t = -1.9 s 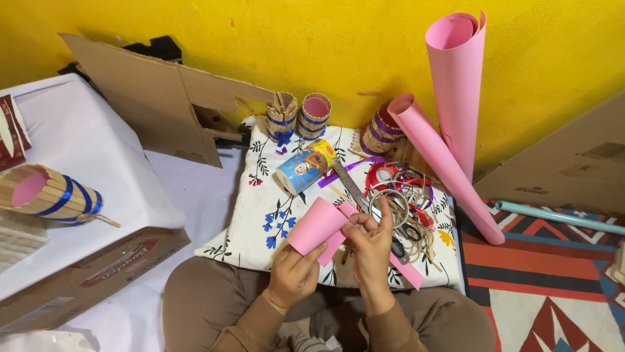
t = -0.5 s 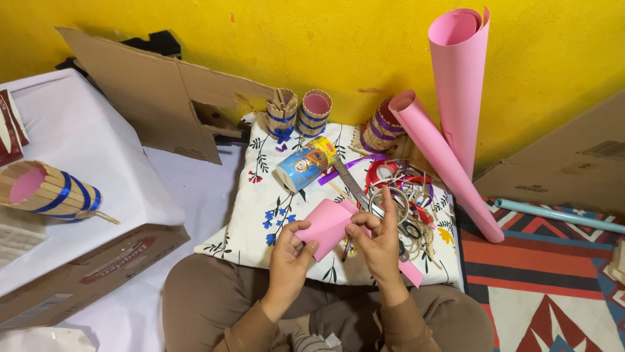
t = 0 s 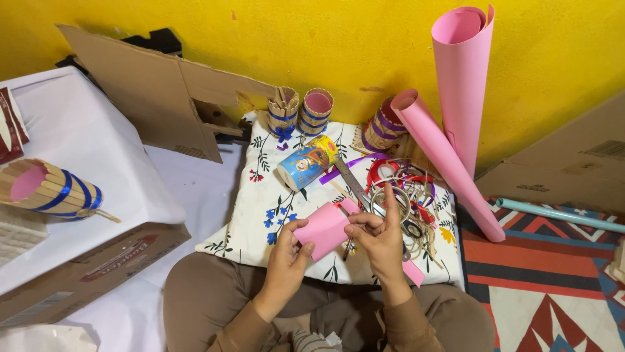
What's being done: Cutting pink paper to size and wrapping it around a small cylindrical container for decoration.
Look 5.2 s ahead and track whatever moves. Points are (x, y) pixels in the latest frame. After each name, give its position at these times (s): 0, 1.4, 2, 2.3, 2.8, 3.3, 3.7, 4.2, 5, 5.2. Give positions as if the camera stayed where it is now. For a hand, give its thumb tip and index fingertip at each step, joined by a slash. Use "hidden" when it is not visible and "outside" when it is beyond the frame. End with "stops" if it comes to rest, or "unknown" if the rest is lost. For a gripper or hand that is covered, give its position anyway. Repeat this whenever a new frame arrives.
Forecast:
pink paper sheet: (321, 230) (321, 220) (321, 219) (321, 219) (321, 219) (322, 218) (322, 218) (322, 217) (308, 216) (308, 216)
left hand: (310, 247)/(305, 222) (318, 236)/(325, 217) (314, 238)/(324, 215) (314, 239)/(325, 217) (315, 239)/(324, 218) (313, 237)/(323, 219) (315, 238)/(323, 220) (320, 241)/(322, 221) (318, 239)/(317, 217) (317, 239)/(315, 216)
right hand: (349, 230)/(386, 186) (343, 240)/(349, 235) (330, 238)/(336, 234) (330, 238)/(336, 233) (331, 239)/(335, 233) (331, 239)/(334, 235) (331, 239)/(333, 236) (330, 238)/(332, 235) (334, 226)/(346, 211) (340, 224)/(359, 203)

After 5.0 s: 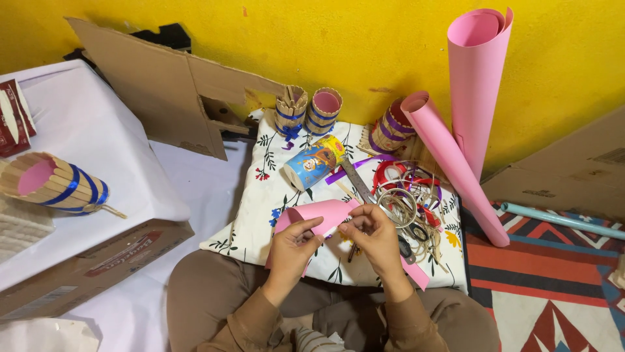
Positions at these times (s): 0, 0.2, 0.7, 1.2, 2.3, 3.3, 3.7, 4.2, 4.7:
pink paper sheet: (312, 217) (313, 217) (308, 219) (306, 217) (290, 218) (304, 207) stops
left hand: (322, 241)/(321, 218) (321, 240)/(320, 218) (325, 242)/(322, 221) (324, 238)/(319, 223) (328, 238)/(324, 223) (331, 239)/(327, 226) stops
right hand: (338, 228)/(350, 214) (345, 226)/(364, 205) (335, 232)/(366, 196) (338, 234)/(357, 198) (340, 235)/(367, 217) (338, 240)/(364, 219) (341, 239)/(365, 217) (345, 239)/(366, 220) (346, 238)/(370, 215)

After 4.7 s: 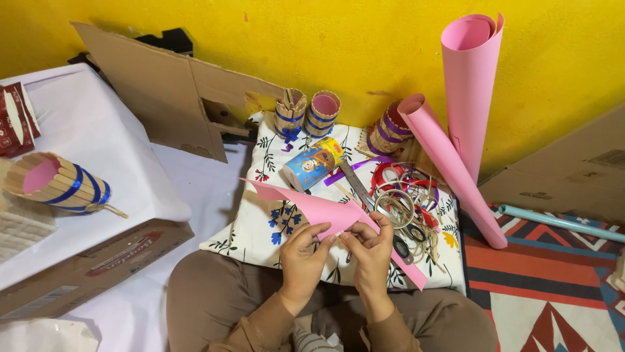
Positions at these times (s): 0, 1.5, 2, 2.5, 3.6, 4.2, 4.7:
pink paper sheet: (309, 206) (326, 219) (327, 227) (322, 219) (301, 248) (294, 249) (300, 246)
left hand: (333, 240)/(329, 226) (288, 231)/(290, 216) (286, 230)/(286, 219) (311, 234)/(313, 219) (292, 225)/(291, 212) (283, 220)/(281, 206) (294, 220)/(290, 204)
right hand: (347, 238)/(371, 215) (348, 231)/(344, 225) (351, 233)/(352, 227) (356, 231)/(350, 221) (367, 250)/(350, 241) (421, 222)/(416, 215) (372, 204)/(383, 192)

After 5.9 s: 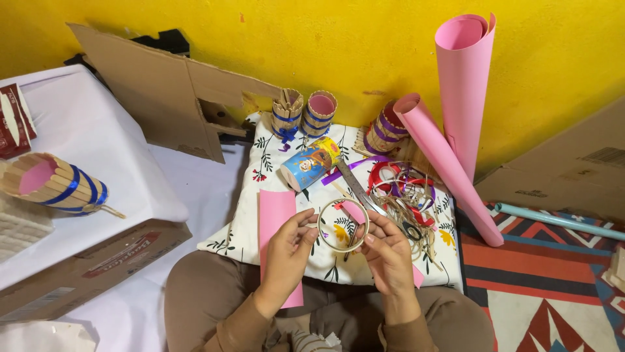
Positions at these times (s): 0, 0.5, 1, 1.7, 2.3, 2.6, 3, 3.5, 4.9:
thin roll of white tape: (343, 225) (340, 231) (331, 230) (321, 242) (316, 246) (312, 244) (318, 257) (326, 256) (329, 295)
left hand: (316, 234)/(313, 212) (321, 241)/(322, 227) (323, 239)/(325, 231) (300, 218)/(312, 219) (309, 228)/(318, 227) (311, 228)/(314, 231) (333, 234)/(333, 242) (332, 259)/(339, 257) (331, 274)/(339, 278)
right hand: (369, 238)/(367, 213) (365, 240)/(368, 224) (335, 257)/(343, 234) (338, 266)/(339, 244) (334, 262)/(330, 249) (326, 261)/(327, 253) (337, 262)/(330, 256) (344, 258)/(347, 250) (335, 286)/(347, 288)

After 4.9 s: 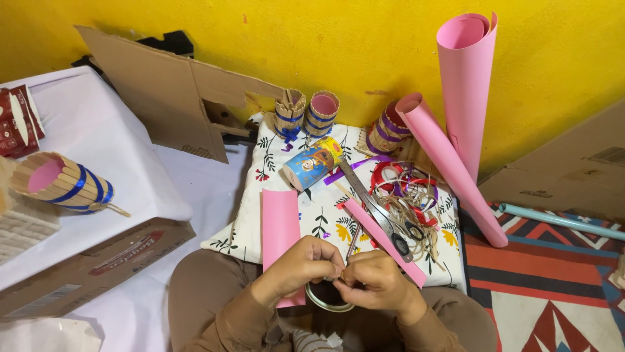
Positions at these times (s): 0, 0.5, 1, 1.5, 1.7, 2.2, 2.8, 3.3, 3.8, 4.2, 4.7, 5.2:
thin roll of white tape: (330, 292) (329, 285) (323, 282) (341, 252) (344, 250) (342, 249) (309, 247) (311, 243) (317, 241) (321, 235) stops
black-handled scissors: (394, 227) (394, 227) (394, 227) (394, 227) (394, 227) (394, 227) (390, 226) (392, 225) (394, 230) (399, 230) (380, 244) (383, 243)
left hand: (333, 272)/(341, 276) (332, 261)/(338, 267) (327, 257)/(332, 264) (338, 238)/(340, 223) (347, 252)/(350, 237) (347, 255)/(341, 245) (320, 234)/(323, 216) (314, 227)/(316, 207) (325, 229)/(327, 206) (330, 226)/(336, 202) (334, 235)/(346, 205) (335, 235)/(345, 206)
right hand: (337, 284)/(349, 286) (349, 283)/(351, 274) (347, 276)/(342, 270) (357, 249)/(356, 246) (358, 240)/(357, 237) (356, 238)/(353, 229) (395, 237)/(396, 229) (399, 239)/(401, 229) (406, 245)/(406, 227) (406, 253)/(409, 225) (383, 275)/(377, 244) (390, 271)/(385, 243)

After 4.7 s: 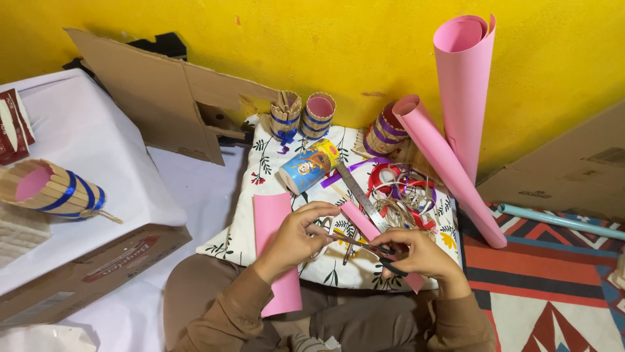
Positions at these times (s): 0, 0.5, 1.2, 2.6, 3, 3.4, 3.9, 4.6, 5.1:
pink paper sheet: (271, 248) (271, 248) (271, 248) (271, 248) (271, 248) (271, 248) (281, 258) (303, 258) (322, 241)
thin roll of white tape: (314, 241) (312, 241) (321, 236) (345, 233) (352, 223) (343, 217) (365, 208) (360, 209) (360, 209)
black-handled scissors: (374, 249) (377, 248) (366, 247) hidden hidden (388, 230) stops
left hand: (328, 240)/(339, 210) (328, 240)/(338, 212) (334, 241)/(343, 211) (338, 247)/(344, 218) (338, 234)/(343, 212) (339, 240)/(335, 231) (277, 199)/(256, 182) (291, 250)/(302, 240) (307, 257)/(332, 252)
right hand: (378, 280)/(372, 249) (384, 276)/(380, 247) (373, 270)/(372, 250) (359, 225)/(361, 223) (369, 228)/(368, 222) (342, 229)/(368, 204) (364, 231)/(375, 197) (316, 252)/(365, 197) (344, 274)/(339, 258)

